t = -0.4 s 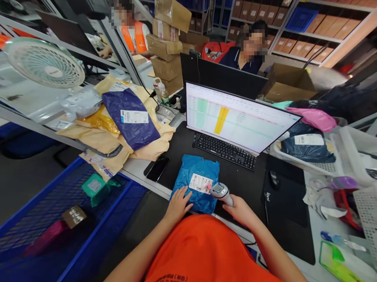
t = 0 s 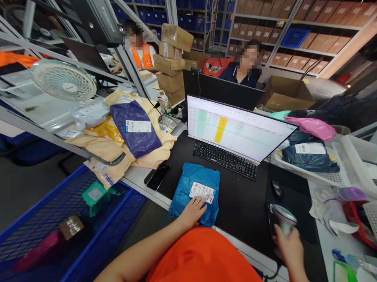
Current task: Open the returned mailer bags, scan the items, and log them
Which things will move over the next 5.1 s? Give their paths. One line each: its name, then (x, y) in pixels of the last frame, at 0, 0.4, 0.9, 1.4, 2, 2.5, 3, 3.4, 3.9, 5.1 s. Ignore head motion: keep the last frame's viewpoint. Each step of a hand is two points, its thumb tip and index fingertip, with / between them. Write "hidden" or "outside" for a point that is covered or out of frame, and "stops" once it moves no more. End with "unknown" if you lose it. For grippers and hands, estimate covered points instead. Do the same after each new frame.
teal mailer bag: (197, 192) (199, 190) (212, 197) (209, 200) (211, 203) (210, 204) (209, 204) (208, 201) (204, 198) (207, 191)
gray barcode scanner: (285, 220) (314, 252) (315, 255) stops
slim black pen knife: (270, 221) (270, 221) (270, 221) (270, 221) (270, 221) (270, 221) (267, 217) (267, 211) hidden (263, 225)
left hand: (201, 220)/(208, 208) (204, 208)/(207, 210) (192, 182)/(191, 181) (201, 196)/(194, 191) (199, 199)/(201, 195) (196, 199)/(194, 190) (199, 206)/(201, 207) (198, 205)/(200, 208) (191, 205)/(193, 206) (199, 190)/(198, 194)
right hand: (275, 224)/(282, 228) (303, 252)/(308, 251) (278, 197)/(286, 192) (277, 189)/(278, 183) (275, 190)/(277, 185) (275, 190)/(283, 185) (268, 221)/(272, 221) (267, 218)/(263, 218) (219, 219)/(212, 213) (200, 216)/(201, 211)

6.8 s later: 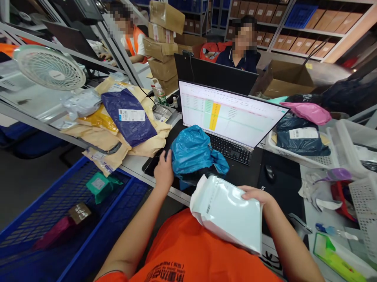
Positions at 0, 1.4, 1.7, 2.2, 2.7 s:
teal mailer bag: (196, 154) (180, 166) stops
gray barcode scanner: (299, 226) (294, 223) (246, 193) (274, 200) hidden
white plastic packet: (227, 213) (215, 183) (217, 183) (214, 186) (213, 184)
left hand: (168, 163)/(169, 150) (210, 194)/(202, 181) (210, 198)/(203, 182) (207, 200)/(200, 184) (209, 196)/(200, 183)
right hand: (243, 198)/(233, 195) (284, 209)/(280, 210) (245, 192)/(241, 197) (261, 193)/(260, 192) unknown

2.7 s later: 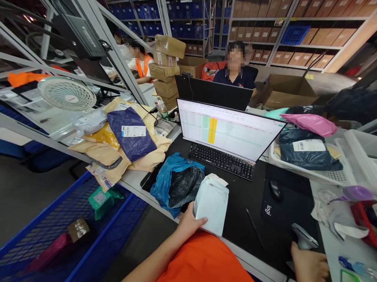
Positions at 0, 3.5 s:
teal mailer bag: (177, 183) outside
left hand: (206, 219)/(198, 202) outside

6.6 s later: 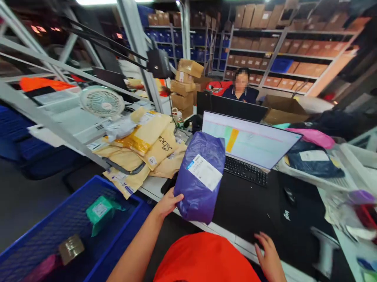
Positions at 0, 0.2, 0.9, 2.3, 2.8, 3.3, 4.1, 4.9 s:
gray barcode scanner: (325, 248) (325, 248) (326, 242) hidden (324, 231) (298, 221) (259, 207) (320, 233)
purple mailer bag: (200, 176) (233, 185) (229, 188) (231, 185) (230, 186) (231, 187) (234, 193) (234, 193)
left hand: (183, 194)/(188, 187) (201, 206)/(205, 201) (209, 196)/(207, 193) (211, 204)/(207, 208) (211, 203)/(204, 204) (210, 204)/(206, 200) (211, 207)/(206, 203) (214, 202)/(216, 206)

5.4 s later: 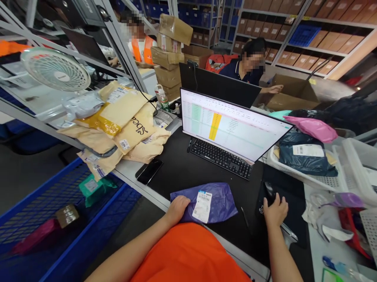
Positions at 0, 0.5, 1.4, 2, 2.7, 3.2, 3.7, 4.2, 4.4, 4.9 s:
purple mailer bag: (204, 204) (207, 205) (208, 203) (215, 205) (206, 210) (216, 208) (209, 207) (213, 202) (213, 201) (208, 194)
left hand: (187, 203)/(191, 204) (192, 202)/(193, 206) (189, 202)/(191, 204) (198, 210)/(202, 210) (199, 219)/(196, 222) (208, 210)/(196, 204) (200, 204)/(193, 203) (189, 200)/(192, 192) (185, 197)/(188, 194) (184, 194)/(183, 192)
right hand: (266, 198)/(278, 194) (267, 189)/(270, 184) (267, 188)/(271, 184) (218, 211)/(212, 206) (209, 222)/(212, 215) (225, 211)/(230, 208) (217, 202)/(220, 207) (199, 197)/(197, 196) (197, 197)/(196, 198) (224, 197)/(221, 203)

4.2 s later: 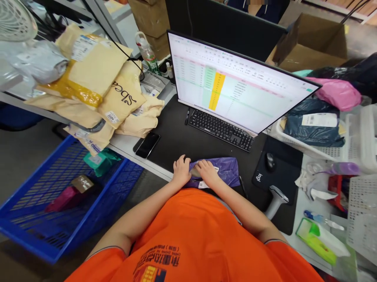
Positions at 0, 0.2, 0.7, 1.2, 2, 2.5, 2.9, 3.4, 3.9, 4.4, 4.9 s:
purple mailer bag: (212, 173) (212, 173) (207, 167) (206, 171) (204, 175) (199, 176) (215, 178) stops
translucent pouch with beige item: hidden hidden (198, 169) (195, 172) (206, 182) (241, 157) (217, 180) (208, 170) (195, 168) stops
left hand: (188, 172)/(191, 165) (185, 169)/(187, 166) (182, 167)/(182, 166) (189, 168)/(188, 170) (192, 160)/(191, 166) (177, 160)/(175, 159) (204, 179)/(205, 174) (196, 171)/(196, 167) (191, 173)/(187, 169) stops
right hand: (198, 170)/(196, 168) (197, 170)/(195, 170) (224, 169)/(220, 174) (201, 170)/(201, 172) (207, 183)/(205, 183) (272, 161)/(265, 159) (236, 159)/(232, 159) (253, 154)/(253, 154) (264, 160)/(273, 156) stops

